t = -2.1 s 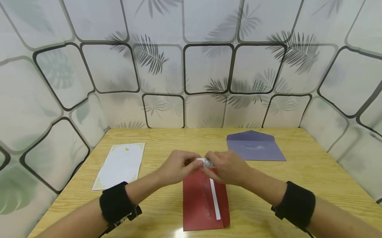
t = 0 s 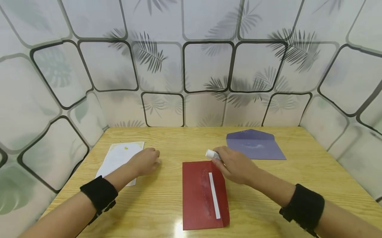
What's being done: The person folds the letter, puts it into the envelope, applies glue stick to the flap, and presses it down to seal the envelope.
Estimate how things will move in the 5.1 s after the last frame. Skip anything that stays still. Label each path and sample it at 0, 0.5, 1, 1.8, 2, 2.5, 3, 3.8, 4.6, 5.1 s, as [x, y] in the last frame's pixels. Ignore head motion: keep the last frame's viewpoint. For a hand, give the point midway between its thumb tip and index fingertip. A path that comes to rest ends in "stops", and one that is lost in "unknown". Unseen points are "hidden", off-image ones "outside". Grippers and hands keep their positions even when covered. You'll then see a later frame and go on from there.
white glue stick: [215, 156] [215, 151] [207, 152] [205, 157] [205, 158] [205, 164] [204, 160] [206, 161] [210, 159] [213, 154]
left hand: [157, 161] [170, 154] [204, 166] [207, 172] [208, 173] [208, 180] [206, 176] [208, 177] [197, 182] [193, 185]
right hand: [213, 157] [210, 152] [204, 148] [206, 156] [203, 156] [202, 160] [203, 159] [203, 158] [207, 155] [209, 150]

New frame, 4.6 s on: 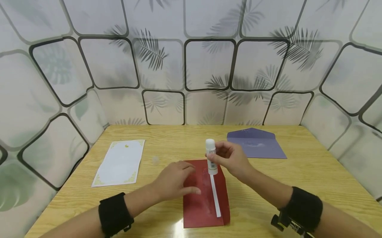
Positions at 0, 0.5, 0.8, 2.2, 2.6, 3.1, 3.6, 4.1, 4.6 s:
white glue stick: [211, 157] [214, 152] [213, 158] [205, 170] [206, 180] [210, 198] [209, 197] [205, 176] [202, 164]
right hand: [208, 154] [210, 149] [208, 158] [201, 170] [203, 182] [207, 200] [207, 200] [201, 178] [200, 166]

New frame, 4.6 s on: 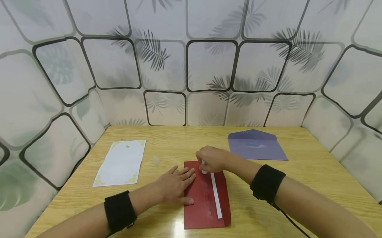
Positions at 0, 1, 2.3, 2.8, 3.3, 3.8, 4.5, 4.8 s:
white glue stick: [204, 165] [208, 206] [214, 168] [213, 151] [205, 155] [201, 157] stops
right hand: [201, 167] [206, 207] [211, 170] [209, 150] [204, 153] [201, 153] stops

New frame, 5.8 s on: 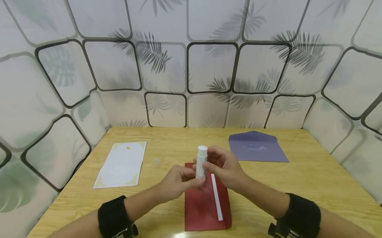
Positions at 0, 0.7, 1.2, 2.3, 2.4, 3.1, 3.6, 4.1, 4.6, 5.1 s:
white glue stick: [201, 163] [212, 160] [214, 159] [205, 165] [205, 165] [171, 143] [156, 144] stops
translucent glue stick cap: [157, 163] [158, 162] [159, 161] [193, 164] [193, 165] [161, 140] [153, 137] [156, 135] stops
left hand: [205, 182] [167, 161] [162, 159] [196, 168] [197, 168] [165, 142] [155, 138] [157, 132] [184, 170] [185, 194]
right hand: [200, 159] [208, 154] [209, 158] [202, 166] [202, 165] [217, 160] [222, 177] [221, 172] [214, 169] [207, 171]

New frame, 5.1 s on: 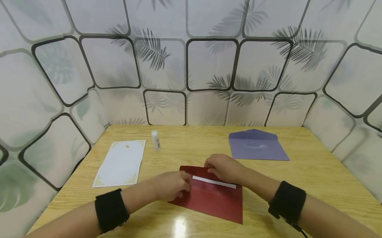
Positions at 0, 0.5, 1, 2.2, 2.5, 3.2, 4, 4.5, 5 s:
red envelope: [209, 196] [209, 198] [209, 198] [208, 197] [208, 197] [210, 197] [206, 196] [190, 195] [189, 194]
left hand: [185, 192] [191, 184] [192, 189] [186, 186] [185, 186] [194, 189] [183, 183] [184, 170] [185, 167]
right hand: [206, 170] [205, 184] [210, 190] [224, 186] [232, 187] [226, 187] [235, 196] [216, 225] [210, 228]

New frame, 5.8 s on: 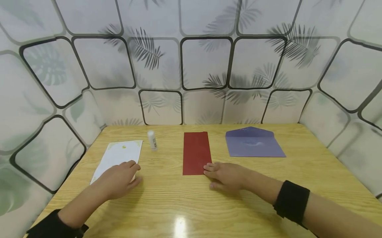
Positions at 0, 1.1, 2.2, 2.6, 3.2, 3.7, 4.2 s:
red envelope: [197, 153] [200, 142] stops
purple envelope: [254, 143] [253, 143] [260, 163] [255, 187] [222, 201] [217, 200] [217, 202]
white letter with gold corners: [118, 161] [117, 163] [116, 164] [115, 165] [116, 165] [117, 157] [118, 148]
left hand: [142, 175] [109, 161] [108, 164] [105, 164] [101, 163] [101, 161] [107, 149]
right hand: [207, 179] [250, 142] [257, 169] [250, 194] [218, 209] [214, 203] [205, 184]

